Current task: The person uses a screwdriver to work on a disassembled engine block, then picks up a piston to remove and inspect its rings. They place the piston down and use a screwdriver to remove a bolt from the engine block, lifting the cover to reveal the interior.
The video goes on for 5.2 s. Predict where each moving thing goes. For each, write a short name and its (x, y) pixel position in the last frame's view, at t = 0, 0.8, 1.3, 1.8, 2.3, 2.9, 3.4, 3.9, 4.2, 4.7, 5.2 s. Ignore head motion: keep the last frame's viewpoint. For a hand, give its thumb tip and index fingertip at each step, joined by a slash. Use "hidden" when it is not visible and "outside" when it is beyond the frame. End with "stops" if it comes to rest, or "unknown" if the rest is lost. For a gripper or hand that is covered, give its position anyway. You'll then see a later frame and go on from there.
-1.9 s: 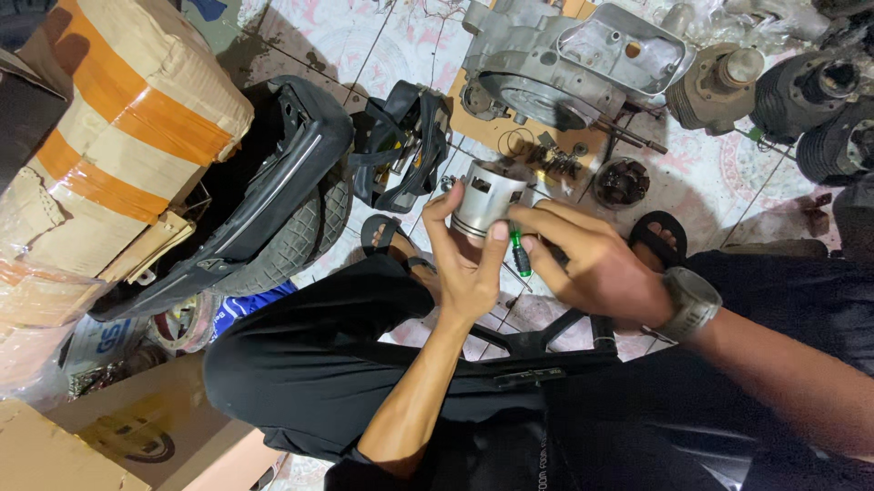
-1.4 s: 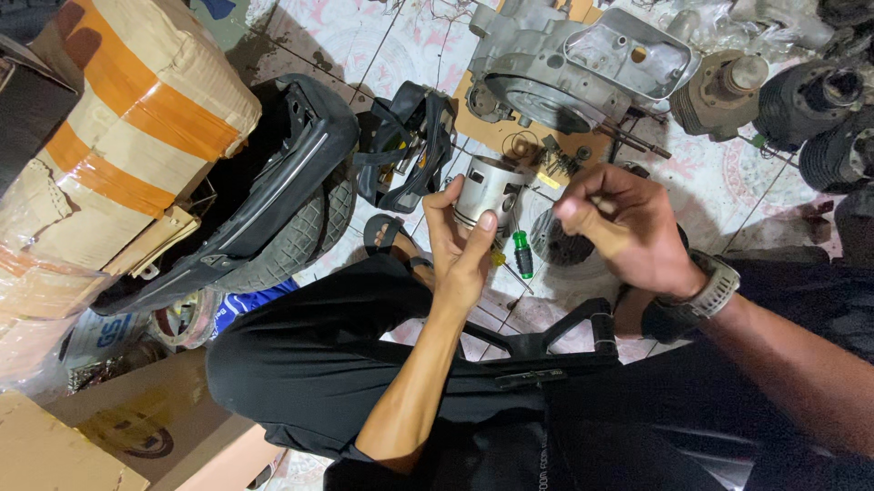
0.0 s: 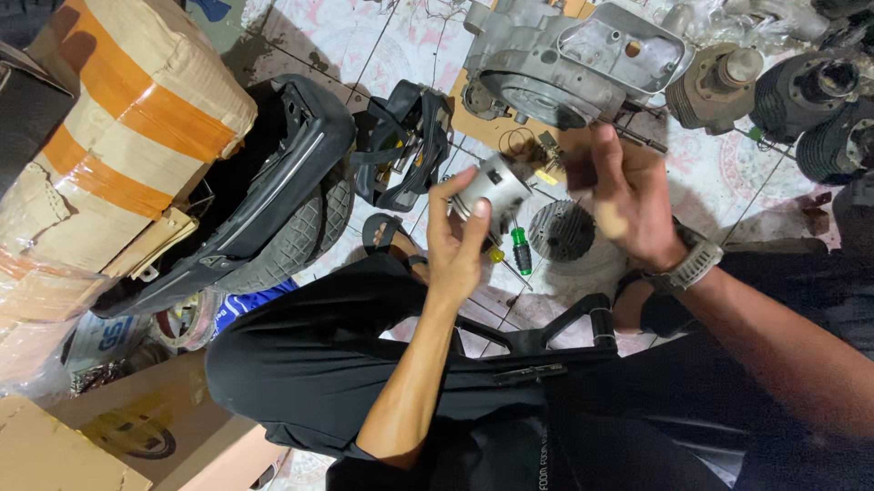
silver piston: (492, 192) (530, 234) (504, 221) (486, 205) (494, 210) (454, 194) (498, 225) (500, 214) (471, 260) (478, 204) (469, 153)
left hand: (482, 204)/(469, 173) (516, 212)/(515, 221) (468, 197)/(489, 208) (484, 199)/(476, 187) (470, 192)/(476, 192) (436, 203)/(424, 179) (504, 212)/(488, 203) (328, 190)/(344, 176) (310, 195)/(321, 181) (321, 196)/(330, 182) (331, 193)/(339, 180)
right hand: (599, 128)/(566, 174) (564, 149)/(545, 144) (598, 120)/(581, 118) (640, 93)/(615, 103) (537, 182)/(525, 176) (496, 223)/(499, 163) (492, 247)/(485, 198) (491, 239)/(492, 201) (474, 275)/(465, 245) (471, 218)/(473, 190) (474, 166)/(464, 137)

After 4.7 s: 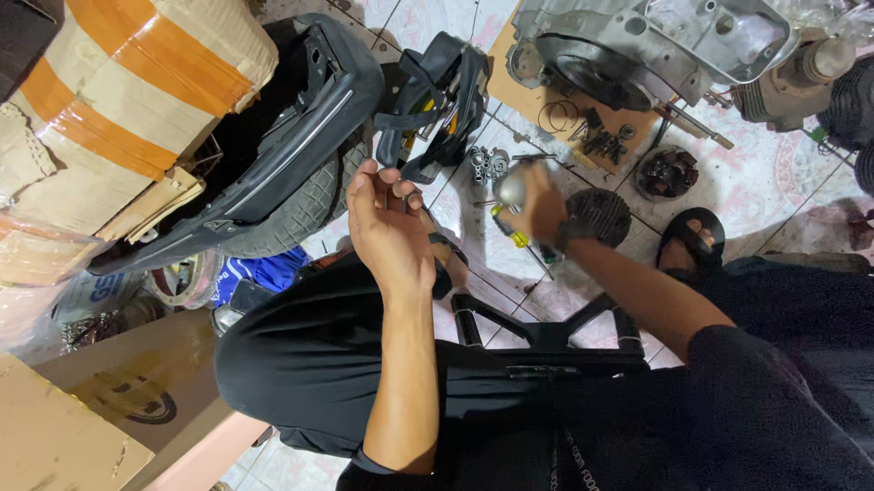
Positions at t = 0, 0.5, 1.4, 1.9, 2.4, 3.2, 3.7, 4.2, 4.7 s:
silver piston: (512, 188) (506, 128) (486, 131) (484, 134) (493, 133) stops
metal T-handle socket wrench: (528, 176) (528, 176) (528, 176) (528, 176) (528, 176) (533, 167) (586, 194) (641, 226) (707, 202)
left hand: (362, 183)/(372, 166) (372, 178)/(381, 164) (378, 179)/(388, 163) (383, 178)/(392, 165) (389, 178)/(398, 162) (399, 171)/(408, 159) (472, 167)/(487, 152) (575, 203)/(580, 184) (599, 153)/(593, 148)
right hand: (504, 204)/(512, 174) (511, 145)/(504, 110) (499, 146)/(482, 122) (498, 149)/(479, 123) (514, 198)/(514, 198) (512, 214)/(508, 202) (598, 183)/(587, 178) (627, 218)/(614, 202) (704, 160)/(695, 155)

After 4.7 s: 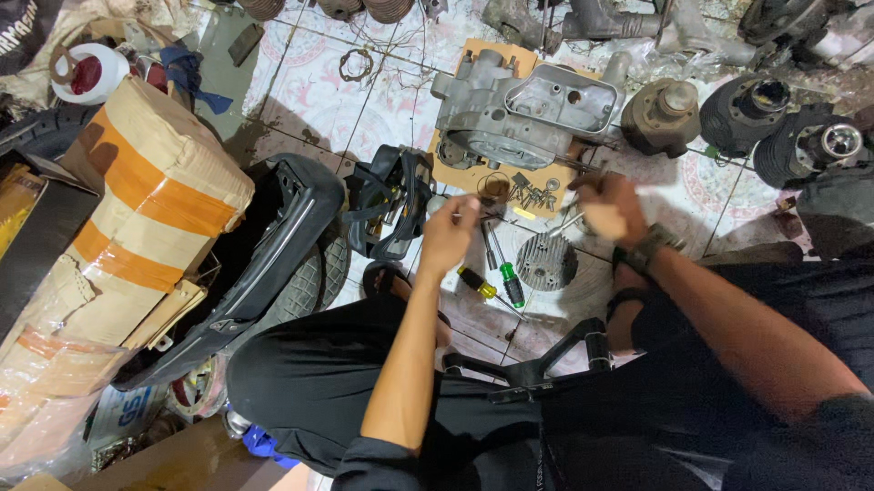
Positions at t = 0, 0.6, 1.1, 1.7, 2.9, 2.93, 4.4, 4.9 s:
metal T-handle socket wrench: (571, 221) (655, 118) (619, 88) (634, 91) (469, 225) (469, 226) hidden (499, 231)
yellow and black screwdriver: (479, 285) (479, 285) (479, 285) (479, 285) (479, 285) (479, 285) (481, 230) (639, 26)
left hand: (474, 202)/(476, 201) (477, 106)/(467, 103) (433, 107)/(438, 100) (424, 86)/(438, 82) (369, 161)/(371, 146) (369, 162)/(372, 146) (449, 186)/(457, 182) (540, 112)/(551, 113)
right hand: (576, 192)/(571, 190) (617, 125)/(617, 131) (597, 110)/(599, 114) (625, 104)/(626, 110) (477, 242)/(484, 240) (477, 242)/(483, 241) (475, 244)/(483, 220) (637, 16)/outside

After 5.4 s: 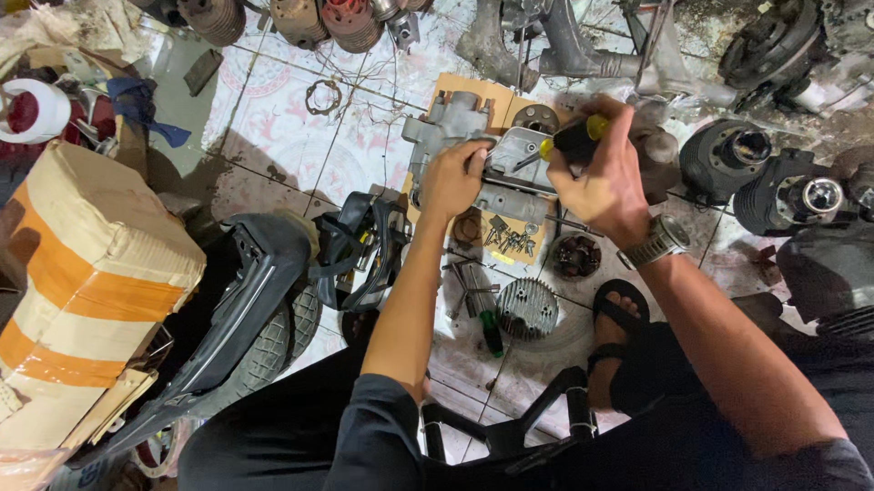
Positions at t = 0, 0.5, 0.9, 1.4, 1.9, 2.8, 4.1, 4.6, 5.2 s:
yellow and black screwdriver: (569, 142) (555, 143) (554, 145) (547, 153) (545, 149) (550, 155) (537, 150) (541, 155) (544, 152)
right hand: (551, 150)/(584, 113) (534, 152)/(570, 123) (533, 154)/(570, 128) (532, 142)/(565, 133) (536, 145)/(554, 133) (553, 151)/(558, 132) (552, 161)/(542, 112) (523, 157)/(542, 130) (537, 155)/(546, 121)

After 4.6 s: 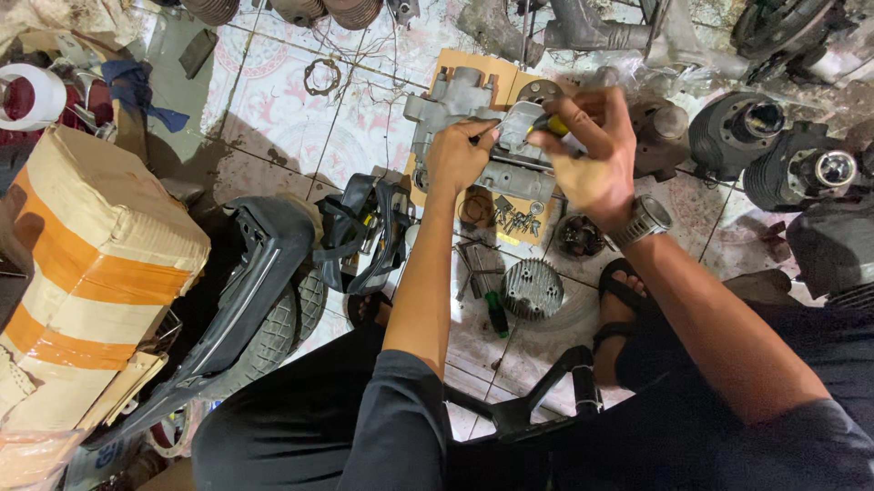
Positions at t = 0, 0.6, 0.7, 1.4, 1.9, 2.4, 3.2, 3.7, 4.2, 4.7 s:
right hand: (531, 130)/(551, 100) (545, 127)/(554, 90) (538, 126)/(550, 95) (542, 126)/(553, 101) (555, 125)/(557, 89) (547, 126)/(558, 87) (552, 139)/(559, 89) (552, 123)/(556, 86) (537, 129)/(549, 98) (562, 126)/(558, 83)

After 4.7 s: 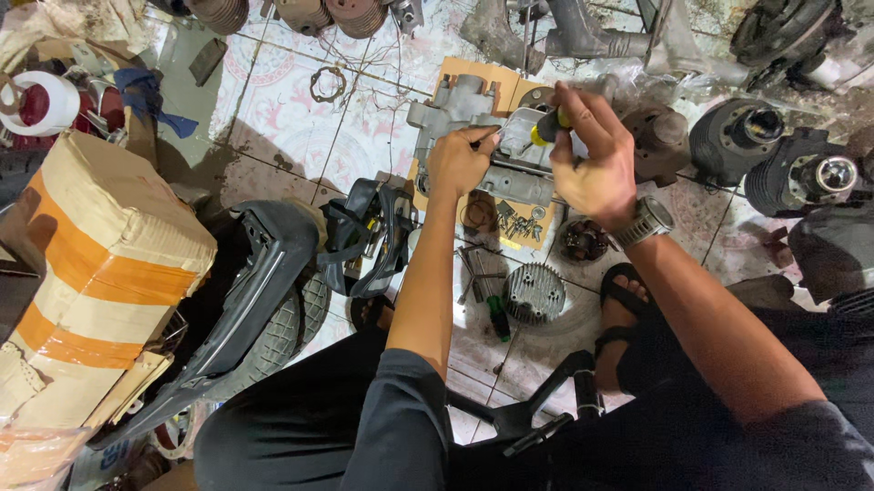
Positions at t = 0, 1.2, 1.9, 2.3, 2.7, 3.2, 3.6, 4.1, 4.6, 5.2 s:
yellow and black screwdriver: (550, 127) (550, 128) (549, 127) (552, 127) (578, 118) hidden hidden hidden hidden hidden
right hand: (559, 129)/(555, 87) (558, 137)/(557, 92) (551, 132)/(555, 91) (558, 137)/(564, 82) (581, 124)/(574, 93) (529, 148)/(539, 146) (522, 142)/(544, 126) (528, 125)/(534, 127) (528, 144)/(537, 135) (544, 141)/(554, 134)

